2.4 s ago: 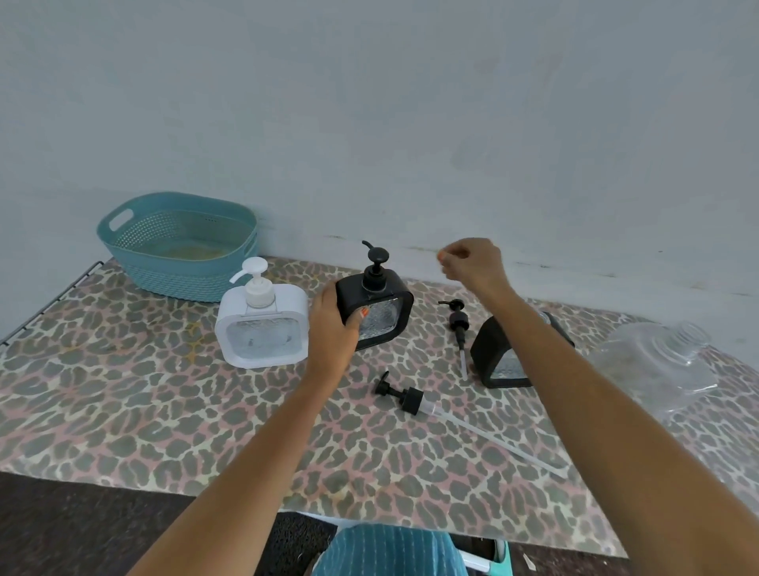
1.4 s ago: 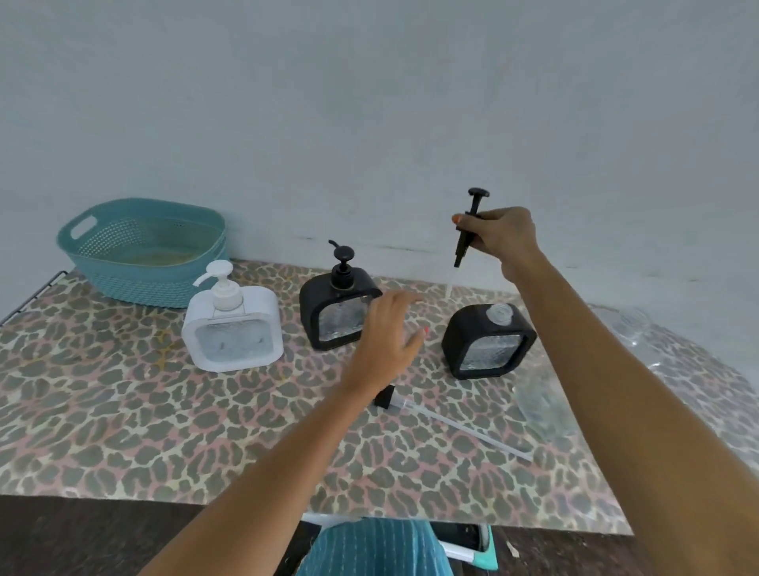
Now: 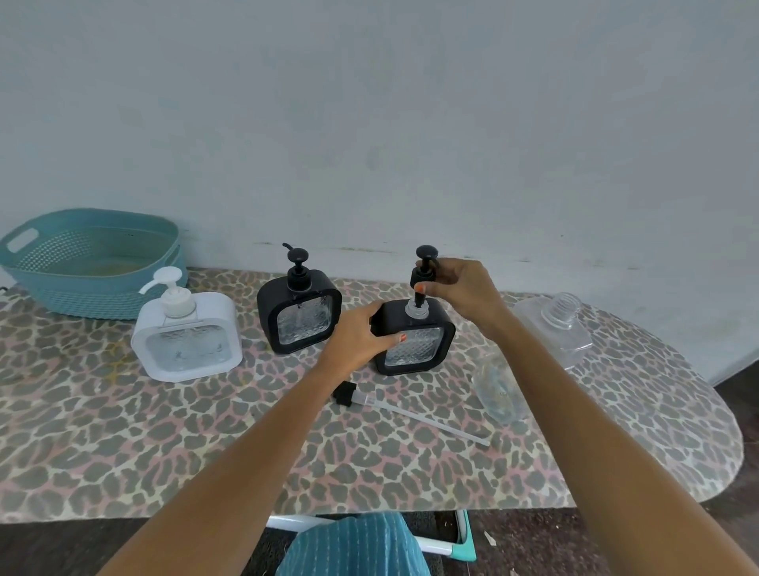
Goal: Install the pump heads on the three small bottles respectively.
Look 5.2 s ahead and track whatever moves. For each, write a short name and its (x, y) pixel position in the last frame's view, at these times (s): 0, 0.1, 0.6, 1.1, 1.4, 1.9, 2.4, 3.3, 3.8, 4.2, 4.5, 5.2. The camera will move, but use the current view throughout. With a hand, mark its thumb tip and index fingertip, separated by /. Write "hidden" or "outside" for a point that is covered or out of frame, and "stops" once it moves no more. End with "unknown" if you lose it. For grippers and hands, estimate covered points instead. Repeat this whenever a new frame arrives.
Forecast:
black pump head with short tube: (423, 276) (419, 281) (417, 300) (420, 295) (419, 298) stops
left hand: (405, 334)/(389, 301) (405, 334)/(389, 301) (404, 335)/(390, 304) (405, 334)/(389, 301) (405, 335)/(389, 303) (404, 334)/(388, 303) (404, 335)/(386, 302) (402, 336)/(386, 301) (398, 338)/(386, 301) (398, 336)/(384, 300) (392, 343)/(381, 302) (399, 336)/(384, 301)
right hand: (415, 288)/(416, 265) (412, 289)/(415, 269) (400, 312)/(424, 291) (399, 308)/(413, 267) (401, 312)/(423, 268) (420, 317)/(429, 268) (407, 313)/(418, 281) (409, 313)/(405, 289) (403, 313)/(404, 293) (410, 316)/(407, 294) (405, 319)/(398, 299) (409, 312)/(432, 285)

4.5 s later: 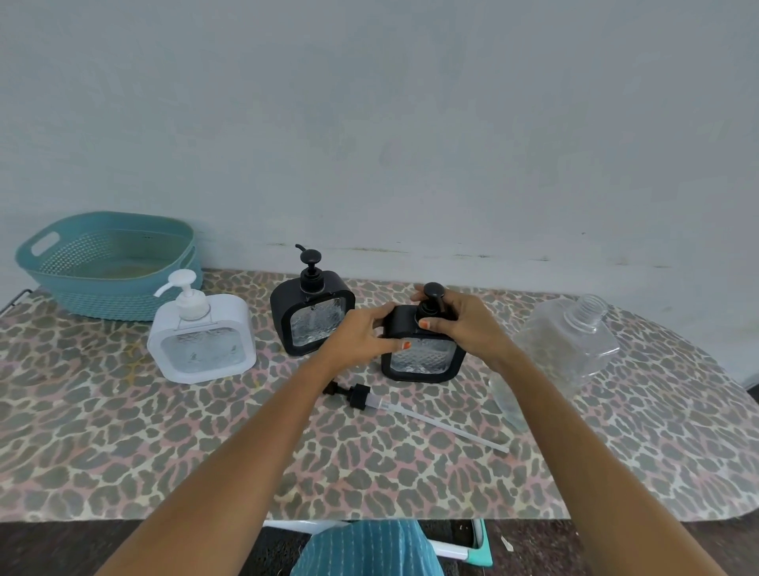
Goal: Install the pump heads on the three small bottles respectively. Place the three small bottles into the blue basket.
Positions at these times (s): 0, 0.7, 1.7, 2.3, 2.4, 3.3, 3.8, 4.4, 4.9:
black square dispenser bottle: (423, 344) (418, 342) (322, 203) (68, 198) (63, 209) (83, 250) (56, 249) stops
white square dispenser bottle: (202, 338) (202, 338) (202, 338) (202, 338) (202, 338) (202, 338) (202, 338) (177, 306) (92, 219)
black pump head with short tube: (432, 306) (433, 304) (331, 140) (53, 145) (44, 161) (65, 224) (55, 217) stops
left hand: (407, 345)/(395, 303) (414, 338)/(398, 302) (309, 198)/(291, 158) (55, 190)/(33, 172) (50, 203)/(30, 194) (89, 250)/(23, 245) (122, 286)/(139, 276) (160, 316)/(138, 273) (92, 218)/(51, 202)
right hand: (420, 321)/(413, 300) (424, 314)/(448, 286) (330, 204)/(332, 146) (80, 191)/(63, 150) (74, 202)/(57, 162) (103, 240)/(101, 214) (216, 262)/(194, 263) (199, 295)/(175, 258) (130, 196)/(90, 166)

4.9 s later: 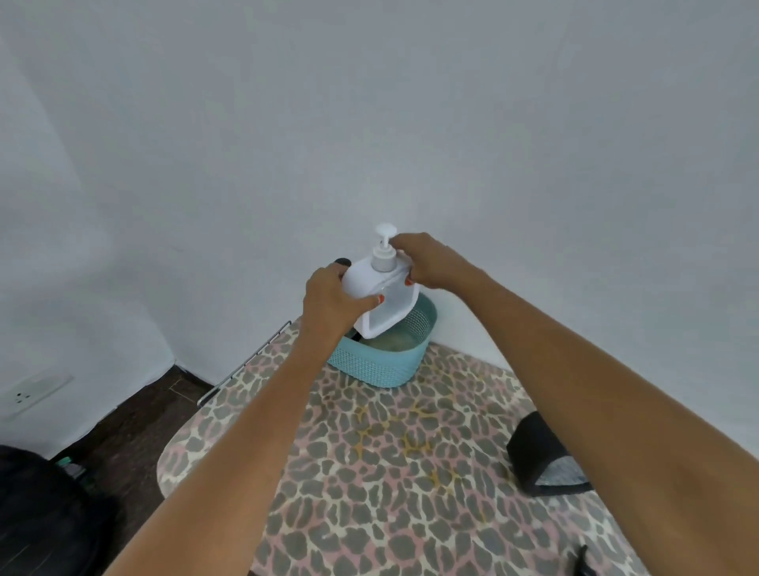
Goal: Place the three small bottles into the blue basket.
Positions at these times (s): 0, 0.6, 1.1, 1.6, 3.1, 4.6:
black square dispenser bottle: (546, 457) (546, 457) (546, 457) (568, 451) (418, 296) (398, 326)
white square dispenser bottle: (382, 295) (375, 317) (381, 307) (363, 320) stops
left hand: (383, 295)/(353, 271) (376, 324)/(343, 304) (385, 311)/(376, 304) (569, 477)/(547, 417) (424, 291)/(393, 275) (527, 390)/(517, 383)
right hand: (409, 275)/(385, 242) (391, 305)/(381, 292) (426, 308)/(421, 285) (665, 415)/(622, 391) (445, 285)/(416, 259) (602, 447)/(588, 436)

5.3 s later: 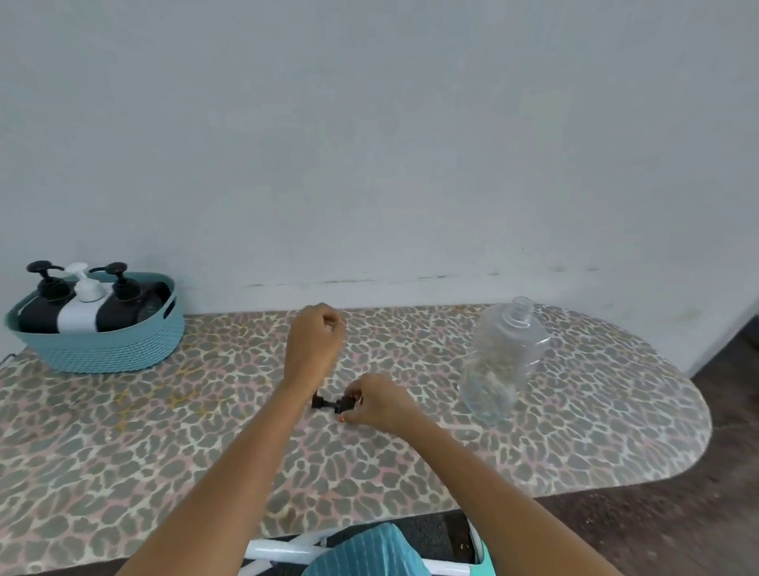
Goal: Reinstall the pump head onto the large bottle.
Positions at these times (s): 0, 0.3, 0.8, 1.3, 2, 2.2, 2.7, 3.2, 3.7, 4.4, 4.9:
black pump head with long tube: (347, 405) (445, 261) (707, 143) (508, 266) (437, 285) (432, 284) stops
large clear plastic bottle: (503, 361) (503, 361) (509, 355) (479, 345) (428, 344) (426, 343) (426, 345) (423, 341) stops
left hand: (338, 315)/(339, 314) (350, 295)/(356, 284) (546, 374)/(484, 305) (506, 342)/(466, 296) (452, 339)/(410, 298) (450, 337)/(407, 294) (450, 340)/(408, 297) (445, 335)/(404, 295) (442, 336)/(401, 292) (439, 334)/(399, 286) (441, 332)/(408, 289)
right hand: (341, 415)/(349, 404) (433, 262)/(437, 251) (706, 128)/(693, 137) (498, 270)/(510, 250) (427, 290)/(436, 268) (429, 292)/(421, 269) (419, 295)/(428, 266) (424, 297)/(422, 264) (429, 296)/(422, 267) (425, 296)/(419, 269) (421, 296)/(416, 272)

